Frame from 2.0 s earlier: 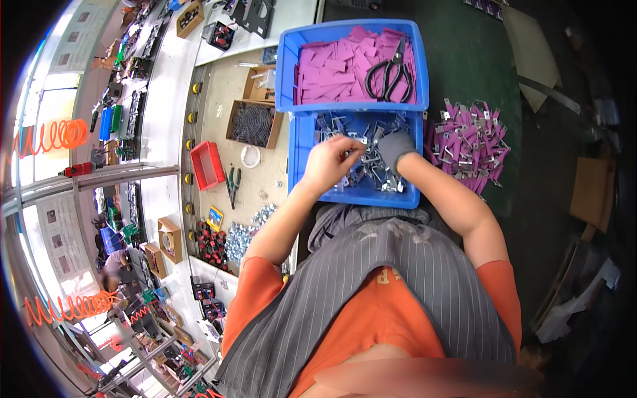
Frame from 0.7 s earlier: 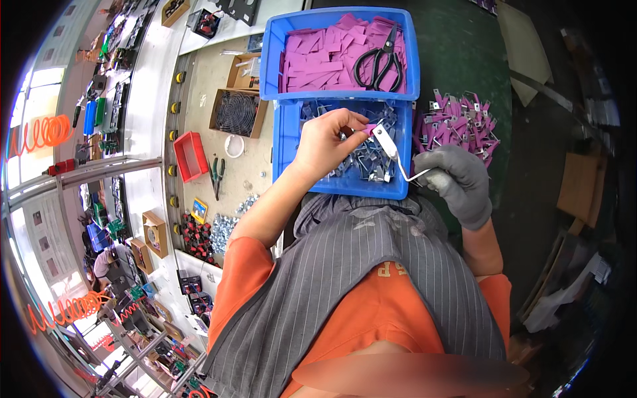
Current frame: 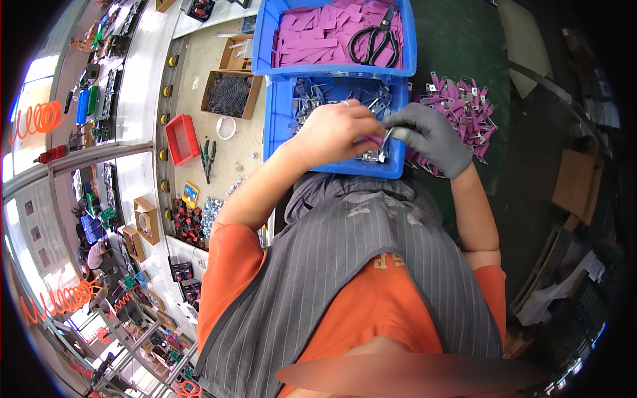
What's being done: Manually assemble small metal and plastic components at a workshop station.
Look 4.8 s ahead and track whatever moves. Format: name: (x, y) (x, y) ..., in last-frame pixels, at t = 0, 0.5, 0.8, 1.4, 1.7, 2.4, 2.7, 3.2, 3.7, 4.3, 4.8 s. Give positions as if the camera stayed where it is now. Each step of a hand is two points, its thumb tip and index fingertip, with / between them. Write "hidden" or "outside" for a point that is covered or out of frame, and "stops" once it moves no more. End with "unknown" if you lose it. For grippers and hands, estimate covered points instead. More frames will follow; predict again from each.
bent metal bracket: (385, 142) (445, 74) (434, 69) stops
pink plastic sleeve: (374, 140) (446, 65) (438, 62) stops
bent metal bracket: hidden hidden hidden (347, 135) (374, 141) (390, 117) (385, 129) (419, 87) (465, 91) hidden hidden
pink plastic sleeve: hidden hidden hidden hidden hidden (354, 91) (357, 105) (418, 76) hidden hidden hidden
bent metal bracket: hidden hidden hidden hidden hidden hidden hidden hidden hidden (362, 131) (375, 128)
left hand: (369, 153)/(382, 137) (322, 146)/(321, 134) (317, 144)/(315, 135) (320, 38)/(318, 33) (335, 30)/(330, 27) (357, 96)/(349, 94) (363, 116)/(362, 98) (332, 105)/(325, 79) (323, 139)/(321, 130) (343, 126)/(343, 123) (339, 26)/(343, 20)
right hand: (399, 136)/(392, 122) (458, 81)/(459, 73) (407, 101)/(404, 90) (359, 140)/(345, 131) (377, 142)/(368, 126) (428, 138)/(423, 119) (422, 144)/(410, 128) (441, 103)/(441, 93) (474, 85)/(475, 76) (387, 136)/(375, 133) (396, 143)/(386, 135)

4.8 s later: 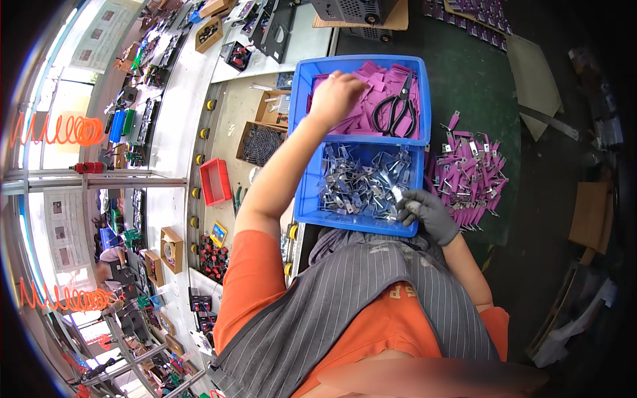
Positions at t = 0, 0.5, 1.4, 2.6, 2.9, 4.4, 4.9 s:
bent metal bracket: (395, 190) (394, 191) (397, 190) (481, 154) hidden hidden hidden
pink plastic sleeve: hidden hidden (379, 171) (476, 140) hidden hidden hidden
bent metal bracket: hidden hidden hidden hidden hidden (400, 189) (393, 206)
pink plastic sleeve: hidden hidden hidden hidden hidden (369, 141) (379, 187)
left hand: (365, 94)/(369, 88) (355, 82)/(358, 76) (378, 174)/(367, 170) (345, 199)/(345, 189) (362, 199)/(359, 193) (369, 148)/(365, 145) (382, 195)/(383, 179)
right hand: (412, 203)/(404, 196) (411, 201)/(401, 193) (432, 214)/(421, 207) (486, 155)/(487, 145) (476, 155)/(478, 142) (430, 201)/(418, 192) (424, 210)/(412, 202)

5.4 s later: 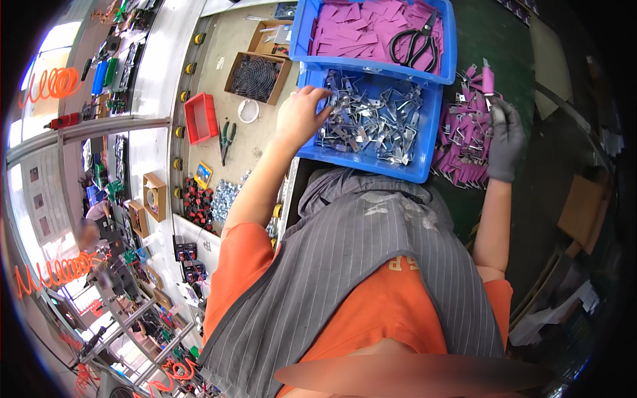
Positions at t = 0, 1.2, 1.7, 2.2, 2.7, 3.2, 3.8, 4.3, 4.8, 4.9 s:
bent metal bracket: hidden (377, 113) (401, 131) (402, 139) (430, 127) (421, 144) (473, 109) hidden hidden hidden
pink plastic sleeve: hidden hidden hidden outside (391, 101) (401, 132) (473, 95) hidden hidden hidden
left hand: (334, 109)/(332, 94) (363, 110)/(360, 105) (368, 14)/(374, 6) (373, 2)/outside (388, 107)/(383, 105) (399, 139)/(407, 123) (387, 241)/(404, 261) (408, 309)/(411, 323) (362, 311)/outside (337, 346)/(325, 379)
right hand: (498, 110)/(495, 100) (408, 137)/(397, 115) (412, 143)/(404, 131) (410, 144)/(402, 134) (467, 149)/(460, 139) (450, 150)/(441, 138) (482, 121)/(483, 117) (427, 114)/(426, 101) (380, 113)/(389, 109) (376, 115)/(385, 109)

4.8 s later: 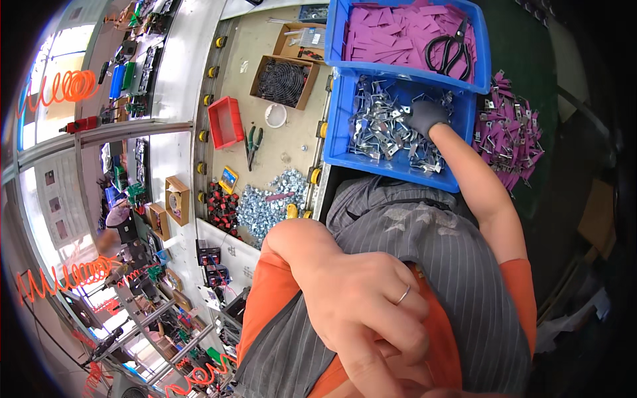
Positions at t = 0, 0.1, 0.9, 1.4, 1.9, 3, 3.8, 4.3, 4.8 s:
bent metal bracket: hidden hidden (438, 139) (436, 142) (438, 140) (476, 154) (477, 166) stops
left hand: (414, 330)/outside (391, 367)/outside (516, 290)/(513, 363) (417, 30)/(418, 21) (399, 30)/(405, 24) (439, 125)/(436, 124) (442, 132)/(436, 130) (445, 135)/(438, 135) (446, 137)/(440, 135)
right hand: (409, 119)/(418, 114) (405, 120)/(414, 115) (445, 146)/(435, 129) (447, 139)/(438, 134) (450, 139)/(440, 131) (504, 178)/(514, 163) (507, 185)/(517, 170) stops

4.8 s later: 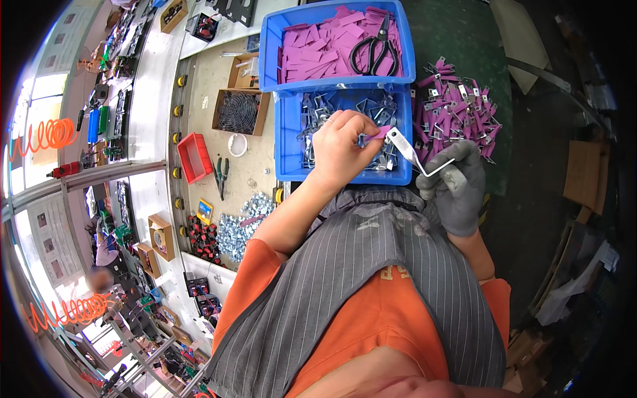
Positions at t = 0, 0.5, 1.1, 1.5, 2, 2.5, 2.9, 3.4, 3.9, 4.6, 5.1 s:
bent metal bracket: (412, 156) (409, 155) (409, 160) (400, 144) (438, 84) hidden hidden hidden hidden hidden hidden
pink plastic sleeve: (380, 132) (383, 133) (374, 123) (396, 133) (427, 83) hidden hidden hidden hidden hidden hidden
bent metal bracket: hidden hidden hidden hidden hidden hidden (365, 125) (387, 139) (391, 128) (403, 126) (402, 133)
pink plastic sleeve: hidden hidden hidden hidden hidden hidden hidden hidden (351, 73) (371, 104) (372, 100)
left hand: (381, 134)/(372, 133) (381, 133)/(373, 131) (369, 124)/(394, 120) (400, 141)/(415, 144) (353, 142)/(349, 150) (326, 139)/(327, 139) (329, 90)/(320, 93) (359, 20)/(355, 18) (352, 71)/(345, 66) (363, 110)/(358, 109) (358, 106)/(339, 76)
right hand: (447, 166)/(453, 149) (447, 164)/(452, 147) (445, 168)/(442, 159) (427, 154)/(429, 147) (444, 83)/(445, 76) (374, 135)/(376, 132) (367, 139)/(368, 137) (395, 144)/(383, 132) (416, 148)/(409, 141) (442, 146)/(430, 139) (443, 157)/(429, 149)

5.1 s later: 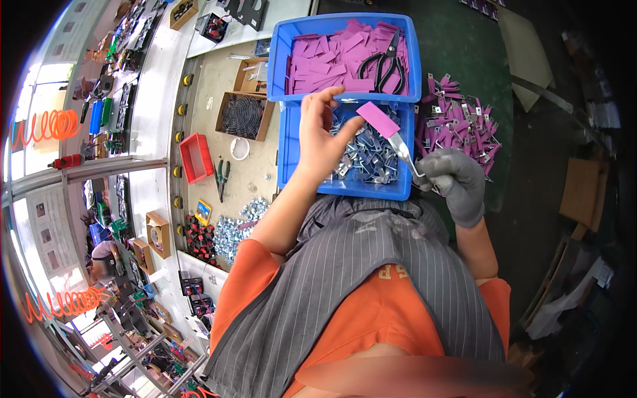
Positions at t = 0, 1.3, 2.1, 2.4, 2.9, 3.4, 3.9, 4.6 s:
bent metal bracket: (405, 153) (446, 100) hidden hidden hidden hidden hidden hidden
pink plastic sleeve: (378, 119) (446, 86) hidden hidden hidden hidden hidden hidden
bent metal bracket: hidden hidden hidden (376, 160) (391, 160) (393, 161) (390, 159) (379, 173)
pink plastic sleeve: hidden hidden hidden hidden hidden (311, 39) (356, 128) (361, 146)
left hand: (364, 122)/(347, 92) (344, 138)/(346, 131) (360, 139)/(358, 139) (369, 165)/(368, 159) (321, 54)/(312, 56) (311, 40)/(307, 41) (356, 132)/(353, 128) (359, 147)/(352, 145)
right hand: (442, 179)/(430, 170) (456, 110)/(458, 105) (390, 145)/(386, 137) (392, 158)/(382, 143) (399, 160)/(390, 154) (398, 159)/(391, 153) (427, 174)/(418, 167) (420, 195)/(408, 190)

